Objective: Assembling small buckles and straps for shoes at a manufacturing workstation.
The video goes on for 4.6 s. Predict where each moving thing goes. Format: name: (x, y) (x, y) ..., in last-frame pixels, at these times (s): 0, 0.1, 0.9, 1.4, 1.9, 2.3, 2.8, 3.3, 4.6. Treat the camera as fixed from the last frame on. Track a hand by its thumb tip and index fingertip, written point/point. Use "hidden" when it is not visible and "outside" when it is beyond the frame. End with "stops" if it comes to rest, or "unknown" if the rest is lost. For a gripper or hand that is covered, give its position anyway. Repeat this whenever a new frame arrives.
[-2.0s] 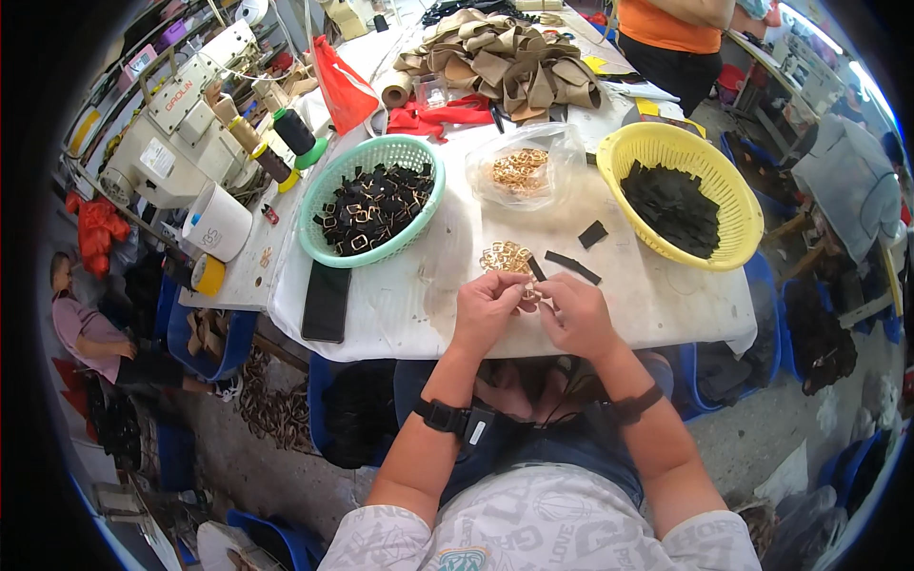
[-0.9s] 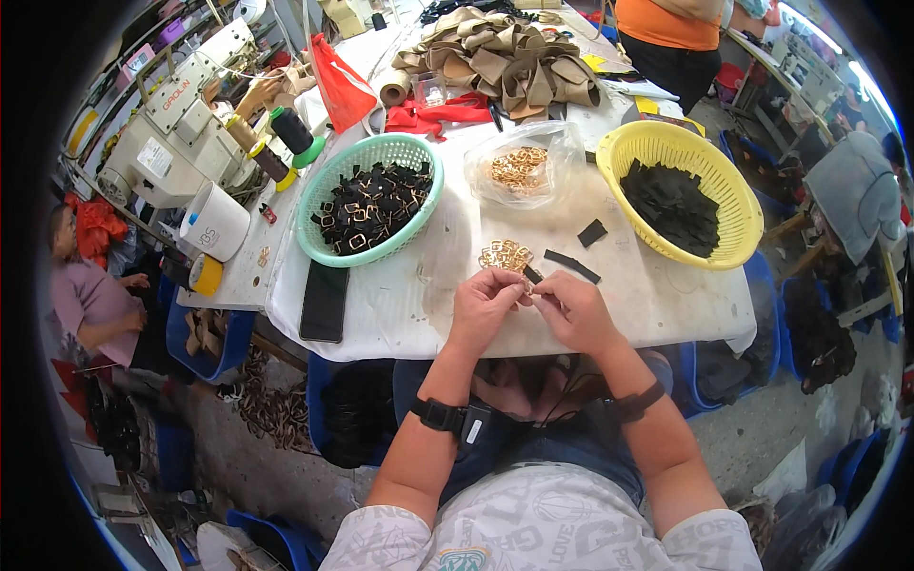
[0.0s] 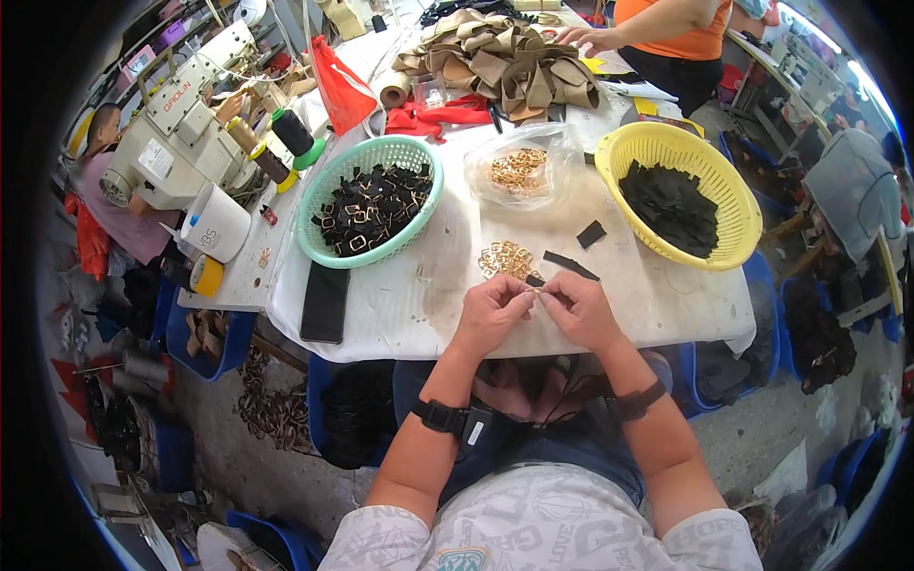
black fabric strap: (536, 281) (540, 275) (545, 293) (541, 307) (538, 303) (538, 295) (538, 287) stops
small gold buckle: (534, 291) (534, 286) (538, 295) (537, 305) (536, 301) (533, 289) (526, 286) (523, 287) (517, 282)
left hand: (530, 293)/(532, 293) (528, 289)/(527, 292) (529, 296)/(532, 299) (533, 304)/(534, 307) (529, 299)/(532, 301) (529, 291)/(530, 292) (526, 288)/(523, 287) (520, 283)/(518, 283) (513, 276)/(512, 280)
right hand: (547, 296)/(549, 295) (550, 289)/(549, 286) (553, 292)/(547, 291) (549, 303)/(548, 302) (547, 295)/(562, 285) (545, 302)/(542, 299) (551, 284)/(548, 287) (553, 284)/(545, 276) (552, 287)/(543, 272)

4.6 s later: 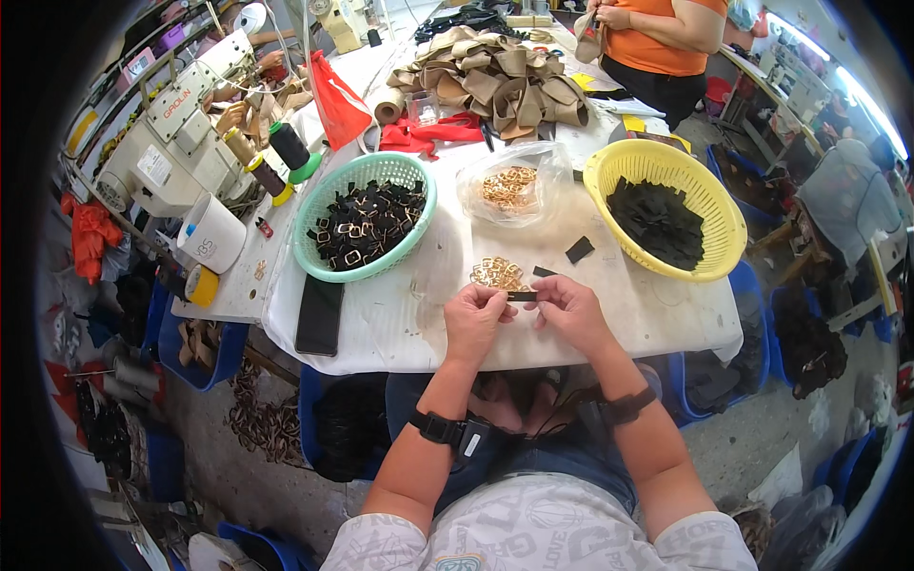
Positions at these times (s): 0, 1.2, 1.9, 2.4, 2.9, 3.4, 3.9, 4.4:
left hand: (503, 291)/(502, 295) (513, 300)/(513, 298) (520, 313)/(515, 300) (518, 312)/(516, 302) (512, 311)/(518, 307) (514, 310)/(514, 308) (509, 302)/(507, 303) (510, 302)/(509, 304)

